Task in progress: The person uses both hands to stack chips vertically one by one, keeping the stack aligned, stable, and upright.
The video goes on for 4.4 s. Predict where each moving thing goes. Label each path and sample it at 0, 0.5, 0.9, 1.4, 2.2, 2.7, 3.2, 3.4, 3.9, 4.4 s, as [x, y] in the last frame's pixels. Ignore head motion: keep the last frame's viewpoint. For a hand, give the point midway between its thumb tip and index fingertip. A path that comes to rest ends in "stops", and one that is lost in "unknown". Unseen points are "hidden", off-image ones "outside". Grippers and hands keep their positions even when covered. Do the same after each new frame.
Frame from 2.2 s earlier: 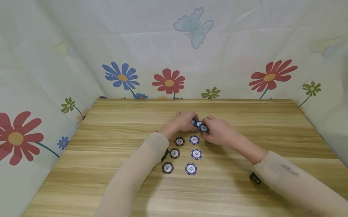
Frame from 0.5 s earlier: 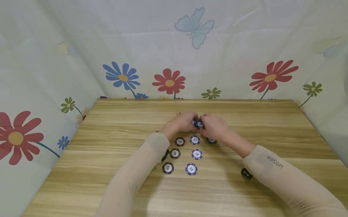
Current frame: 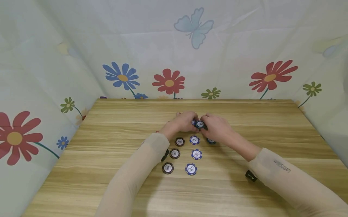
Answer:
teal poker chip: [211, 141] [211, 141] [210, 139] [211, 139] [210, 139] [207, 134] [204, 126] [202, 124] stops
right hand: [204, 126] [208, 131] [212, 138] [214, 141] [213, 140] [209, 135] [205, 127] stops

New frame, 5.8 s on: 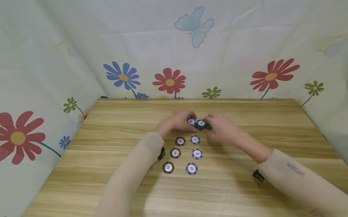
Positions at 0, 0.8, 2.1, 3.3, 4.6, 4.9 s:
blue poker chip: [191, 169] [191, 169] [192, 168] [192, 156] [196, 125] [195, 124]
right hand: [206, 126] [202, 143] [194, 167] [195, 155] [199, 127] [198, 125]

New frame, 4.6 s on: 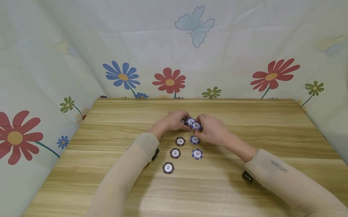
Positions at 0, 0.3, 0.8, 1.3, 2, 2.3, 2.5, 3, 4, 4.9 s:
blue poker chip: [196, 125] [195, 124] [193, 121] stops
right hand: [199, 127] [198, 125] [195, 123] [193, 123] [194, 123] [194, 122] [194, 122] [196, 125] [201, 155] [201, 155]

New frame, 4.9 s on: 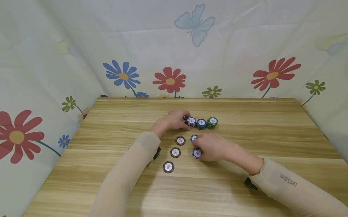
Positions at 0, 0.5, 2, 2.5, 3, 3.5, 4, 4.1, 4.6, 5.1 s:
blue poker chip: [197, 153] [198, 153] [194, 130] [195, 123] [193, 121] stops
right hand: [201, 154] [201, 154] [196, 131] [197, 125] [195, 122] [194, 121] [194, 121] [194, 121] [195, 120] [197, 122]

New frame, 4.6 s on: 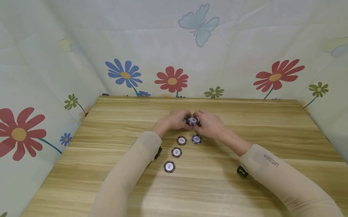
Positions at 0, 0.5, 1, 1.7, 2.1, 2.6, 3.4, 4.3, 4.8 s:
blue poker chip: [197, 139] [197, 139] [197, 139] [197, 139] [197, 139] [197, 139] [198, 124] [194, 120] [194, 119]
right hand: [196, 121] [198, 122] [201, 131] [199, 140] [200, 140] [201, 139] [201, 127] [197, 121] [196, 121]

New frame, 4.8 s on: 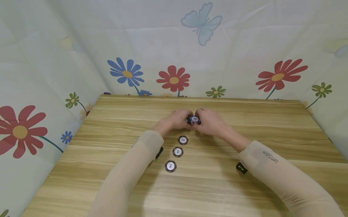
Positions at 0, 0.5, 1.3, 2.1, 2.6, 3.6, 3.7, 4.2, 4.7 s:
dark brown poker chip: [171, 166] [171, 166] [171, 166] [171, 166] [171, 166] [170, 165] [170, 165] [180, 164] [181, 164]
left hand: [196, 123] [196, 123] [195, 123] [189, 123] stops
right hand: [198, 121] [199, 121] [200, 118] [194, 134] [185, 158] [178, 168] [179, 168] [187, 166] [184, 165]

